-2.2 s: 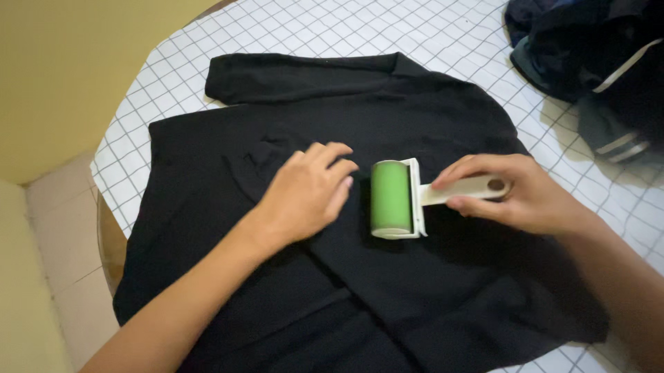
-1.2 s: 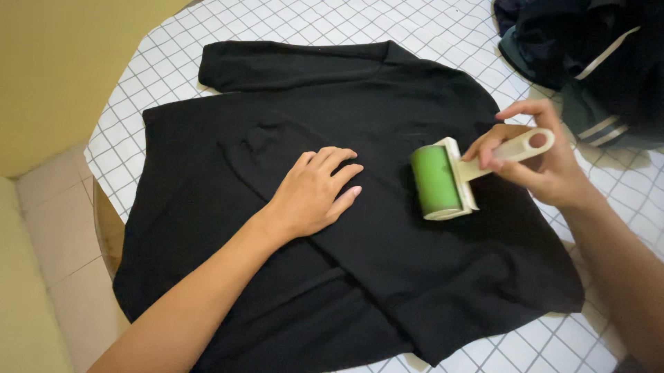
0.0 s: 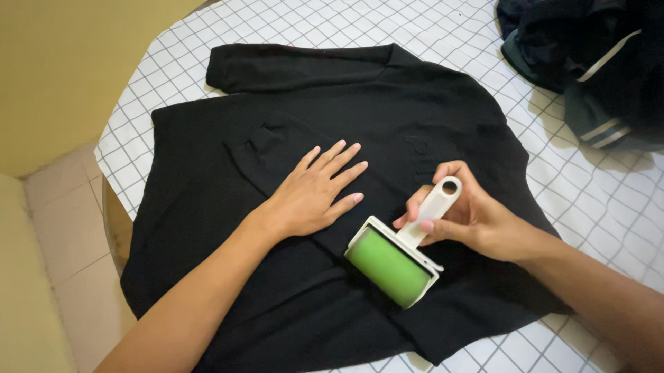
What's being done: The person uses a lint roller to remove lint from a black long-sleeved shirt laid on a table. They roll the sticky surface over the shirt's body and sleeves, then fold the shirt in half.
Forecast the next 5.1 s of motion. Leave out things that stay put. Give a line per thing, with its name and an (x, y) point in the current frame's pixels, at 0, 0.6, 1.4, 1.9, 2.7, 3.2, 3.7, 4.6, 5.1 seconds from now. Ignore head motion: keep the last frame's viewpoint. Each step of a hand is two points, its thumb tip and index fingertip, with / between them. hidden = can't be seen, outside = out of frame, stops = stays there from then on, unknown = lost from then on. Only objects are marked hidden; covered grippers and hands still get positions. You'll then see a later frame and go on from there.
green lint roller with white handle: (398, 254) (430, 213) (443, 201) (423, 227) (418, 238) (446, 205) (442, 217) (447, 239) (440, 247)
left hand: (358, 200)/(362, 165) (359, 200)/(363, 165) (358, 201)/(364, 165) (358, 211)/(359, 169) (352, 234)/(351, 163) (348, 239)/(351, 167) (366, 259)/(378, 183) (358, 273)/(376, 189) (358, 271)/(375, 188)
right hand: (424, 223)/(430, 184) (455, 185)/(455, 158) (465, 172)/(461, 149) (444, 199)/(437, 182) (444, 213)/(429, 192) (470, 181)/(459, 159) (463, 204)/(448, 186) (467, 222)/(449, 208) (457, 225)/(439, 212)

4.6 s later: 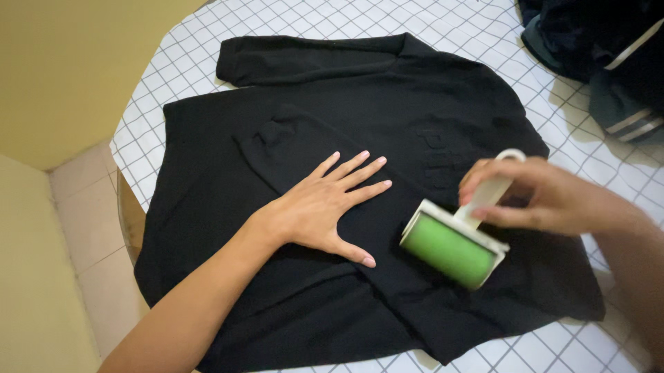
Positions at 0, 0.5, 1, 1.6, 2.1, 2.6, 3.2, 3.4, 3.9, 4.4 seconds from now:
green lint roller with white handle: (459, 235) (451, 244) (465, 223) (444, 257) (459, 231) (452, 241) (450, 259) (447, 260) (494, 207) (505, 289)
right hand: (480, 219)/(461, 204) (470, 222)/(452, 208) (486, 206)/(469, 189) (464, 239)/(447, 226) (478, 211)/(464, 200) (469, 223)/(453, 211) (465, 231)/(444, 215) (459, 224)/(431, 197) (489, 161)/(500, 102) (471, 250)/(439, 206)

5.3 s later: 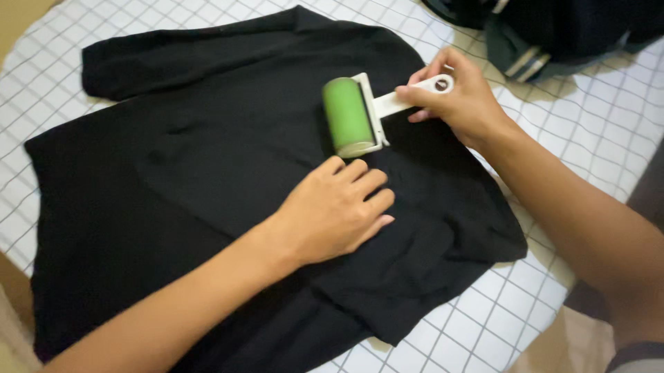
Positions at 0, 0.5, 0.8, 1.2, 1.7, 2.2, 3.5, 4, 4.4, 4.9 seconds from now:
green lint roller with white handle: (366, 112) (364, 104) (364, 104) (364, 104) (364, 104) (364, 104) (366, 111) (408, 126) (406, 196) (406, 188)
black long-sleeved shirt: (259, 186) (259, 186) (263, 160) (264, 157) (273, 170) stops
left hand: (386, 223)/(377, 204) (403, 214)/(392, 205) (390, 358)/(395, 305) (389, 345)/(385, 330) (383, 256)/(382, 232) (378, 262)/(389, 236) (366, 277)/(336, 178) (363, 279)/(337, 178) (364, 280)/(337, 175) (374, 276)/(359, 184)
right hand: (404, 93)/(425, 81) (397, 176)/(412, 164) (444, 233)/(386, 186) (451, 211)/(383, 186) (419, 208)/(385, 180) (411, 198)/(404, 184) (410, 124)/(403, 96) (441, 73)/(436, 62) (412, 152)/(406, 147) (414, 138)/(407, 136)

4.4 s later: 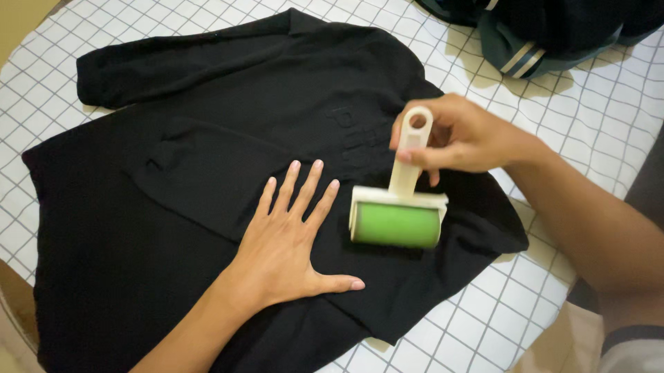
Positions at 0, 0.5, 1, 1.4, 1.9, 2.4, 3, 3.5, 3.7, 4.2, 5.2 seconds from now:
green lint roller with white handle: (399, 205) (399, 197) (408, 169) (412, 238) (411, 188) (415, 249) (405, 199) (393, 202) (407, 205) (404, 195) (363, 112)
left hand: (360, 288)/(330, 183) (370, 285)/(352, 192) (366, 283)/(345, 194) (364, 286)/(346, 193) (364, 298)/(345, 193) (363, 293)/(347, 193) (363, 290)/(345, 195) (363, 289)/(346, 197) (364, 291)/(342, 190) (363, 292)/(340, 191) (365, 287)/(340, 196)
right hand: (405, 158)/(399, 153) (406, 144)/(400, 142) (414, 114)/(406, 106) (403, 182)/(393, 175) (416, 140)/(405, 125) (403, 198)/(381, 184) (410, 154)/(385, 127) (397, 158)/(370, 124) (395, 164)/(363, 132) (407, 157)/(399, 139) (401, 151)/(408, 151)

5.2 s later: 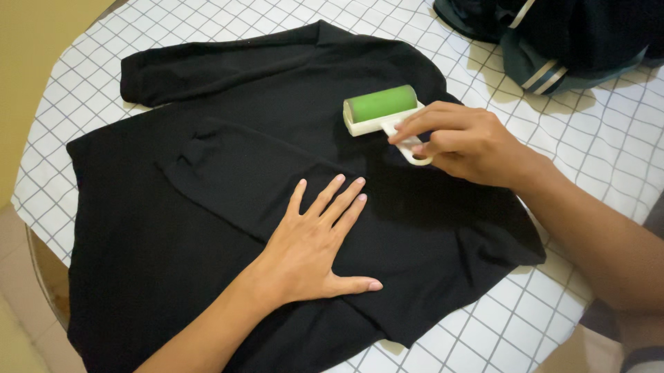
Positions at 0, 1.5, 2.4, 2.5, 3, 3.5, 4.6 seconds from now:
green lint roller with white handle: (386, 116) (386, 118) (386, 118) (386, 118) (386, 118) (385, 118) (441, 235)
black long-sleeved shirt: (287, 198) (287, 183) (288, 196) stops
left hand: (378, 289)/(357, 198) (399, 345)/(402, 341) (397, 313)/(393, 229) (396, 317)/(392, 227) (391, 322)/(391, 229) (357, 231)/(333, 178) (338, 211)/(346, 176)
right hand: (421, 156)/(428, 156) (494, 232)/(460, 210) (439, 227)/(412, 214) (453, 232)/(421, 211) (454, 229)/(438, 202) (423, 173)/(385, 169) (417, 202)/(404, 187)

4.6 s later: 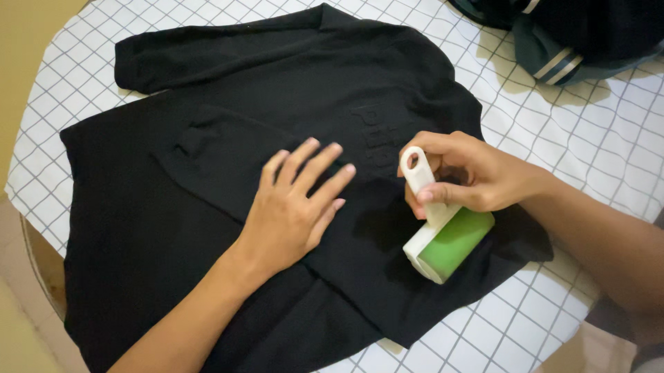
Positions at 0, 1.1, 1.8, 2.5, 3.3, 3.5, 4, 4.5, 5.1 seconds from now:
green lint roller with white handle: (444, 232) (400, 195) (401, 194) (419, 211) (416, 207) (414, 206) (427, 223) (461, 251) (402, 194)
left hand: (340, 204)/(349, 169) (351, 231)/(353, 181) (351, 231)/(353, 183) (352, 232)/(352, 184) (352, 231)/(352, 183) stops
right hand: (420, 197)/(407, 181) (434, 193)/(435, 186) (431, 189)/(430, 181) (433, 192)/(433, 180) (436, 194)/(436, 183) (437, 196)/(440, 189) (440, 204)/(439, 202) (446, 228)/(446, 226) (445, 225)/(443, 216)

